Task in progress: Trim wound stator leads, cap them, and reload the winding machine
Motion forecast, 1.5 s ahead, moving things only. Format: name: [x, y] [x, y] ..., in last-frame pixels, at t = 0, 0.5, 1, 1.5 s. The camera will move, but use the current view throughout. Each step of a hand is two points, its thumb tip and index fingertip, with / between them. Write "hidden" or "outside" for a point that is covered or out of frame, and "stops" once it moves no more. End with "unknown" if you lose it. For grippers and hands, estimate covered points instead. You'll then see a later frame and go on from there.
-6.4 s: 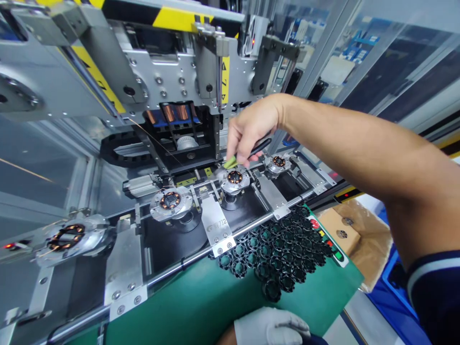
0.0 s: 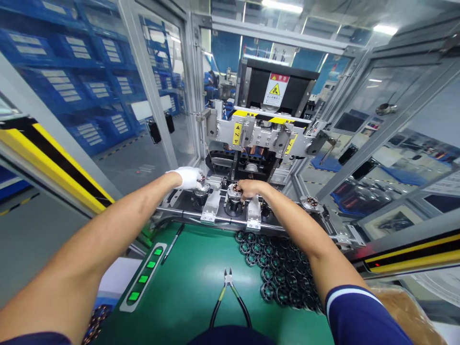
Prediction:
copper-wound stator: hidden [173, 271] [181, 275] [190, 262]
copper-wound stator: [236, 188] [236, 186] [236, 175] [205, 263]
right hand: [237, 201]/[239, 196] [235, 196]/[237, 192] [232, 188]/[230, 188] [207, 279]/[207, 268]

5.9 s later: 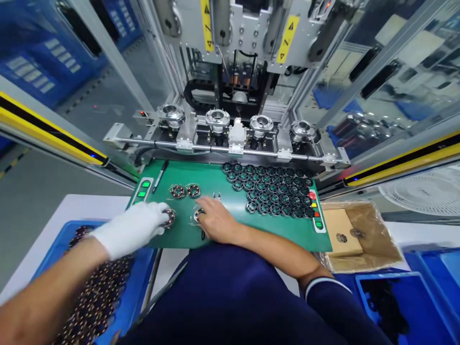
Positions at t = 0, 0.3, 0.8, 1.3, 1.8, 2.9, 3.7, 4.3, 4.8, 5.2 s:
copper-wound stator: [199, 216] [183, 215] stops
black unwound stator core: [252, 206] [252, 206] [250, 206] [173, 97] [167, 101] [169, 109] stops
black unwound stator core: hidden hidden hidden hidden hidden hidden [250, 194] [214, 108] [217, 110] [213, 114]
right hand: [198, 222]/[198, 221] [209, 212]/[208, 204] [247, 212]/[245, 211] [175, 107]/[175, 109] [169, 109]/[170, 111] [177, 119]/[168, 115] [247, 201]/[246, 200] [218, 112]/[216, 113] [217, 116]/[214, 117] [226, 123]/[214, 120]

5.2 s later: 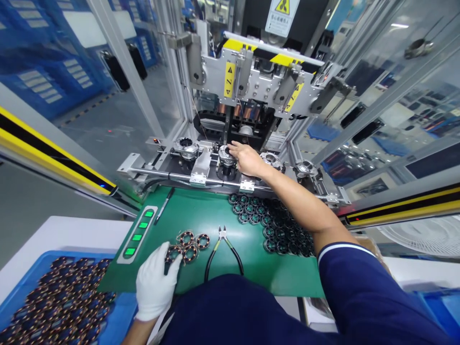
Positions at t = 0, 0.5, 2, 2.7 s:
black unwound stator core: [243, 218] [245, 218] [271, 154] [268, 157]
right hand: [239, 159]/[227, 155] [243, 220]/[241, 212] [272, 159]/[269, 157] [270, 173]/[266, 158]

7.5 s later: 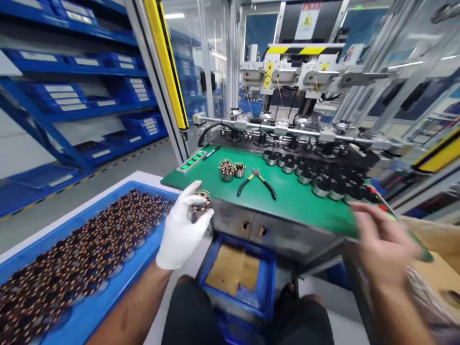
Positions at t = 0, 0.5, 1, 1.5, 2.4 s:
copper-wound stator: [201, 203] [219, 323] [209, 318] [235, 297] [255, 337]
left hand: [208, 213]/[203, 204] outside/[224, 321] [217, 328]/[217, 323] [248, 313]/[236, 294] [259, 337]/[249, 286]

